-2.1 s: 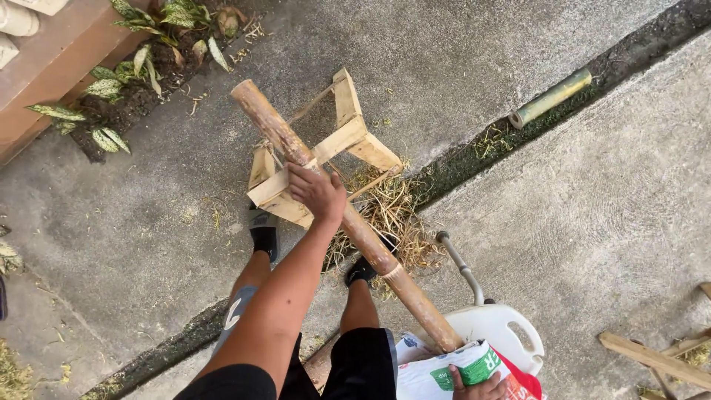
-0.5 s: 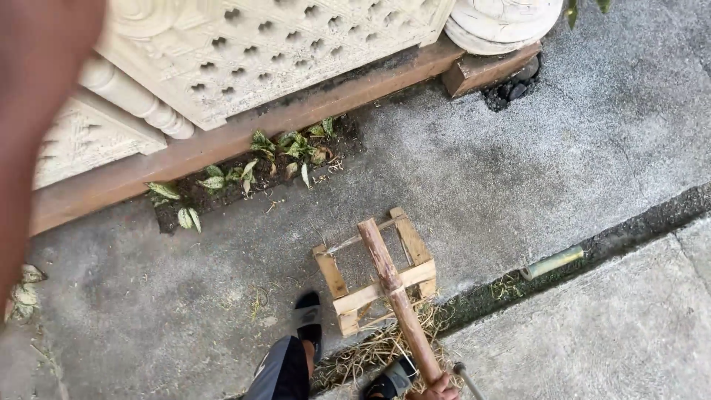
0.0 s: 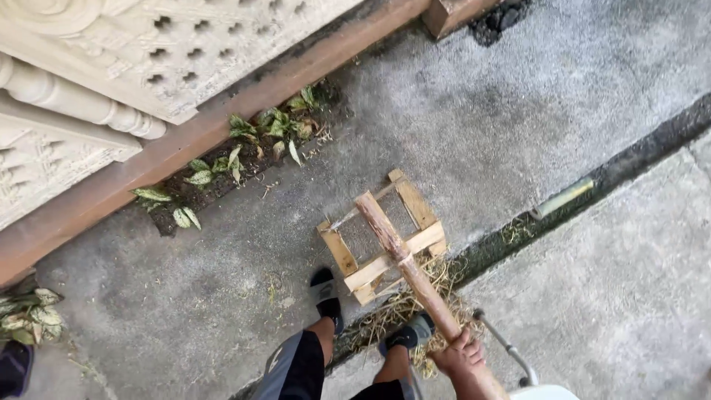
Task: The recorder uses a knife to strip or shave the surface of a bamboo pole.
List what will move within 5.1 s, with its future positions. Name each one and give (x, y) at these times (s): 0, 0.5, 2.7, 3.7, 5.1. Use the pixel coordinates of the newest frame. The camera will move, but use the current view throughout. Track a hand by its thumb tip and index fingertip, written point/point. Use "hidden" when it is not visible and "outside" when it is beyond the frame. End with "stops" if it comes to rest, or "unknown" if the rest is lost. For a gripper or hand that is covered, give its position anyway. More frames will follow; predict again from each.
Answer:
long brown bamboo pole: (431, 300) (444, 309) (437, 286) (421, 288) (456, 312)
curved knife with wooden handle: hidden hidden outside (514, 283) (536, 313)
right hand: (427, 352)/(473, 328) (429, 352)/(476, 329) outside (509, 283)/(507, 291) (537, 318)/(534, 330)

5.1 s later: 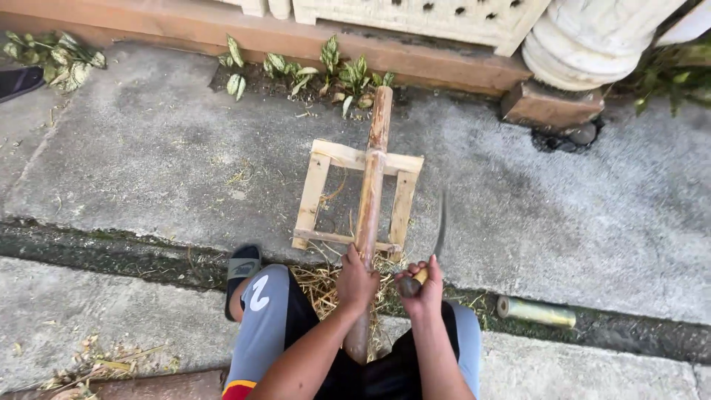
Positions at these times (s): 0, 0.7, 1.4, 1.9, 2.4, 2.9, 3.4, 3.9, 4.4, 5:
curved knife with wooden handle: (438, 247) (426, 248) (434, 259) (435, 274) (427, 265) (355, 220) (356, 145) (359, 138) (359, 138) (355, 161)
left hand: (375, 274)/(348, 242) (373, 273)/(348, 252) (371, 265)/(344, 246) (356, 251)/(346, 247) (395, 311)/(402, 275) (337, 236)/(341, 248) (351, 144)/(341, 164) (360, 129)/(343, 148) (357, 131)/(342, 147) (354, 155)/(337, 169)
right hand: (436, 257)/(425, 268) (429, 265)/(419, 273) (439, 277)/(427, 278) (432, 281)/(417, 280) (421, 280)/(411, 292) (411, 190)/(421, 202) (393, 127)/(401, 147) (397, 121)/(401, 139) (397, 123)/(399, 142) (392, 147)/(396, 165)

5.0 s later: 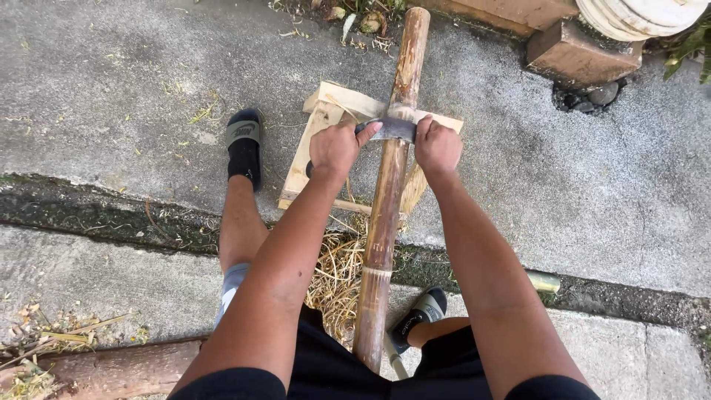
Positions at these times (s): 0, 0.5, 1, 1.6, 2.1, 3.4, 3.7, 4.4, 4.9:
curved knife with wooden handle: (375, 130) (367, 180) (357, 237) (358, 263) (381, 143) (371, 169) (367, 219) (360, 264) (375, 170)
left hand: (379, 125)/(351, 138) (369, 181)/(339, 195) (358, 242)/(332, 244) (359, 266)/(327, 273) (384, 142)/(354, 161) (377, 170)/(345, 179) (366, 221)/(336, 228) (359, 264)/(330, 270) (377, 169)/(347, 182)
right hand: (428, 114)/(426, 138) (417, 166)/(416, 188) (406, 226)/(405, 244) (407, 246)/(406, 266) (431, 130)/(427, 151) (424, 156)/(420, 181) (416, 207)/(412, 225) (411, 254)/(406, 268) (426, 159)/(422, 178)

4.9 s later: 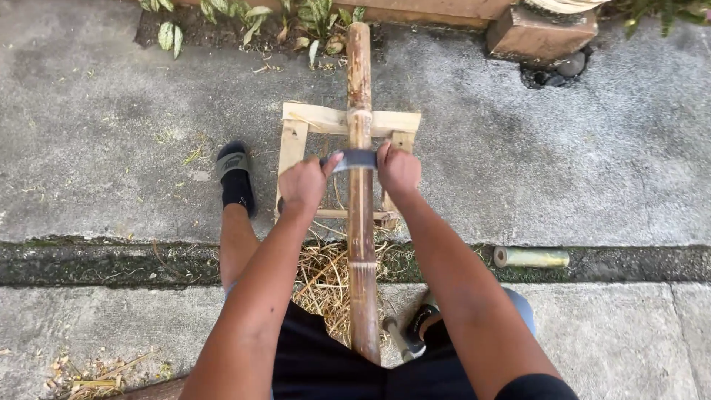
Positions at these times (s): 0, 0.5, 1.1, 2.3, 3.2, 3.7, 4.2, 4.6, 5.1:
curved knife with wooden handle: (340, 160) (335, 100) (336, 149) (336, 256) (341, 198) (334, 103) (335, 109) (333, 124) (333, 155)
left hand: (338, 156)/(316, 176) (340, 97)/(310, 114) (339, 147)/(313, 161) (339, 263)/(313, 269) (339, 196)/(309, 211) (337, 97)/(307, 113) (336, 106)/(309, 120) (333, 124)/(308, 141) (333, 155)/(307, 169)
right hand: (385, 141)/(387, 162) (385, 86)/(383, 110) (385, 135)/(383, 156) (386, 241)/(386, 258) (382, 208)/(385, 201) (374, 109)/(381, 107) (374, 114)/(379, 112) (373, 128)/(377, 125) (377, 159)/(380, 152)

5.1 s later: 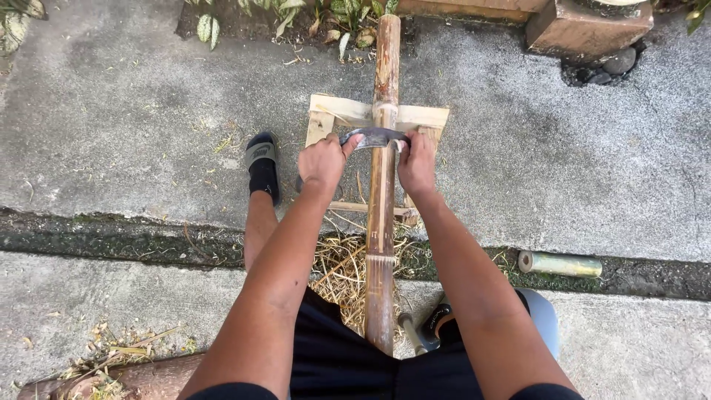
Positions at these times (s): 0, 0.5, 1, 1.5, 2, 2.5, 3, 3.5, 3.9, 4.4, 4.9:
curved knife with wooden handle: (359, 138) (356, 181) (351, 228) (348, 239) (363, 126) (362, 89) (361, 105) (355, 133) (349, 173) (343, 231) (340, 241)
left hand: (359, 137)/(333, 152) (356, 182)/(329, 198) (348, 230)/(322, 240) (346, 239)/(321, 249) (359, 122)/(333, 141) (367, 85)/(335, 100) (363, 104)/(332, 114) (357, 132)/(331, 142) (349, 173)/(322, 182) (341, 232)/(314, 235) (340, 242)/(313, 248)
right hand: (403, 143)/(406, 136) (401, 186)/(404, 178) (392, 231)/(397, 224) (392, 241)/(397, 236) (400, 131)/(409, 129) (401, 100)/(409, 101) (400, 115)/(408, 117) (395, 142)/(404, 144) (390, 180)/(399, 180) (385, 236)/(393, 236) (382, 248)/(390, 246)

